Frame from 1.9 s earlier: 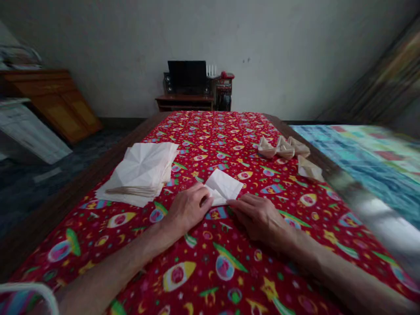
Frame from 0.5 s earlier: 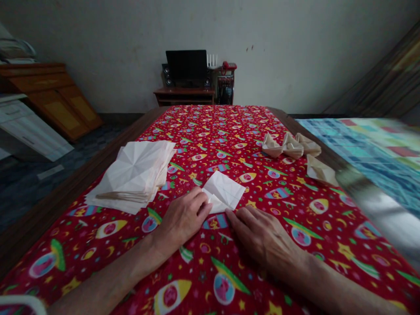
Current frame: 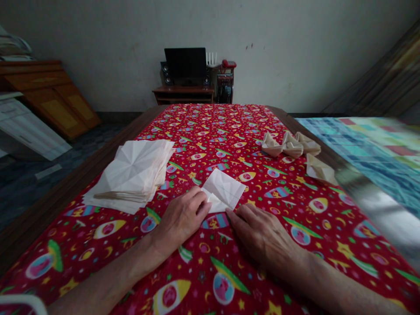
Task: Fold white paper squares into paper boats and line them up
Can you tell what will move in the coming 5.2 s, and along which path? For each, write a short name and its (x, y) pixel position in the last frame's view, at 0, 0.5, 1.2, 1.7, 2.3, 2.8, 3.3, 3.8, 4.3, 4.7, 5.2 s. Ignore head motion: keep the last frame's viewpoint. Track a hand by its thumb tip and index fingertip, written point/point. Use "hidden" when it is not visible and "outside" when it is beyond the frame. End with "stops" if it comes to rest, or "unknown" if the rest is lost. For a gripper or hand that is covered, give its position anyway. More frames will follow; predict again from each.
white paper square: (222, 192) (222, 191) (219, 191) (219, 193) (218, 193) (221, 191) (223, 193) (219, 202) stops
left hand: (208, 202)/(203, 208) (206, 202)/(204, 206) (216, 226)/(231, 209) (211, 228)/(222, 211) (187, 224)/(198, 211) (209, 218)/(221, 210) (200, 199)/(211, 198) (200, 215)/(217, 210) (205, 219)/(218, 215) (211, 213)/(209, 218) (209, 211)/(214, 207)
right hand: (237, 228)/(228, 219) (238, 226)/(232, 223) (237, 222)/(232, 223) (235, 220)/(234, 221) (235, 219)/(234, 223) (240, 208)/(232, 202) (245, 204)/(239, 205) (231, 222)/(224, 224) (229, 205)/(236, 214) stops

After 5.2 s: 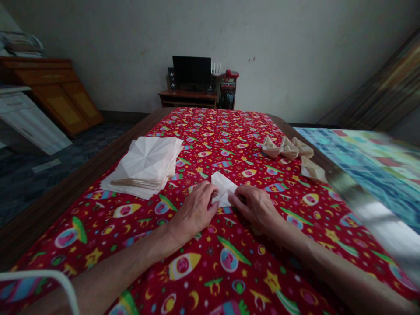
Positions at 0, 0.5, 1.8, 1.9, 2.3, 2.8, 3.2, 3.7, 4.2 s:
left hand: (215, 200)/(220, 197) (220, 201)/(225, 199) (214, 196)/(225, 197) (210, 196)/(224, 195) (209, 197)/(225, 195) (214, 194)/(226, 191) (219, 190)/(226, 186) (223, 187)/(222, 189) (223, 187)/(223, 189)
right hand: (232, 196)/(241, 206) (232, 198)/(238, 202) (238, 215)/(221, 208) (238, 215)/(219, 207) (235, 215)/(214, 207) (235, 211)/(221, 207) (237, 210)/(224, 207) stops

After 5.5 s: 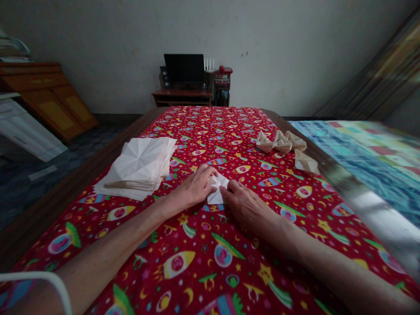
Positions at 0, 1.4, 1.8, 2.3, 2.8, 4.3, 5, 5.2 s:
left hand: (214, 187)/(216, 178) (189, 202)/(211, 197) (212, 211)/(225, 194) (211, 213)/(223, 200) (221, 193)/(219, 198) (218, 186)/(217, 176) (212, 182)/(212, 185) (209, 185)/(211, 188)
right hand: (227, 197)/(223, 196) (229, 198)/(224, 197) (229, 198)/(225, 198) (229, 226)/(221, 205) (234, 199)/(240, 205) (233, 184)/(234, 178) (239, 182)/(237, 187) (240, 186)/(235, 190)

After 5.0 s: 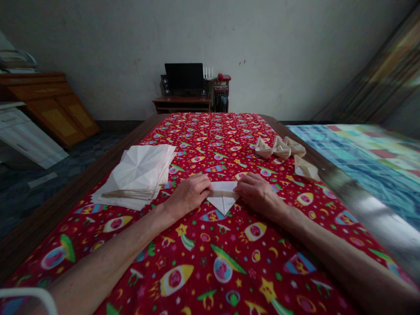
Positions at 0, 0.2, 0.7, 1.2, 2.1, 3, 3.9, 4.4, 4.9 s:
white paper square: (224, 195) (224, 196) (225, 195) (226, 195) (223, 195) (225, 185) (224, 194) stops
left hand: (211, 190)/(212, 193) (208, 193)/(211, 196) (212, 213)/(228, 200) (223, 220)/(228, 199) (212, 193)/(211, 180) (214, 180)/(210, 183) (212, 204)/(216, 203) (207, 194)/(204, 200) (205, 194)/(201, 197)
right hand: (238, 190)/(237, 195) (239, 194)/(235, 198) (240, 202)/(236, 203) (250, 213)/(230, 199) (235, 193)/(235, 181) (243, 182)/(242, 184) (243, 208)/(240, 210) (243, 194)/(246, 200) (242, 193)/(248, 200)

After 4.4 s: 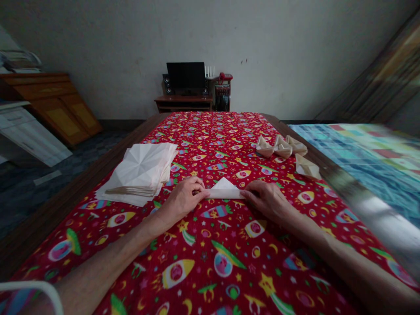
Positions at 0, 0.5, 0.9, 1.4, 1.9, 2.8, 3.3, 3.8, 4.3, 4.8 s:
white paper square: (224, 189) (223, 190) (227, 188) (222, 187) (225, 189) (219, 188) (216, 181) (221, 178) (225, 189) (223, 196)
left hand: (207, 192)/(205, 197) (206, 191)/(202, 194) (217, 203)/(231, 198) (230, 215)/(237, 198) (212, 212)/(220, 198) (199, 195)/(207, 185) (218, 191)/(214, 185) unknown
right hand: (243, 192)/(246, 198) (242, 191)/(249, 198) (242, 191)/(248, 197) (242, 204)/(229, 187) (245, 220)/(236, 201) (229, 197)/(226, 197) (231, 192)/(231, 196) (232, 188)/(232, 187) (237, 187)/(237, 190) (237, 194)/(237, 196)

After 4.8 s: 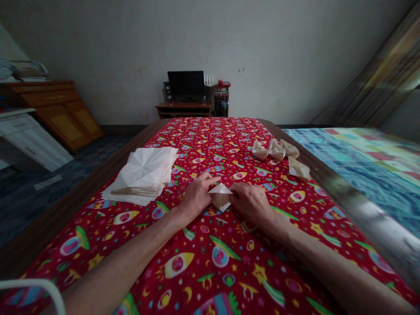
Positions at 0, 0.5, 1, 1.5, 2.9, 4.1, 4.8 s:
left hand: (214, 189)/(222, 182) (212, 194)/(226, 187) (210, 198)/(223, 188) (209, 202)/(222, 195) (216, 202)/(219, 202) (210, 191)/(206, 196) (220, 210)/(227, 198)
right hand: (234, 194)/(234, 196) (231, 196)/(228, 195) (233, 198)/(230, 198) (236, 201)/(228, 197) (228, 204)/(226, 206) (227, 191)/(233, 196) (227, 190)/(233, 195)

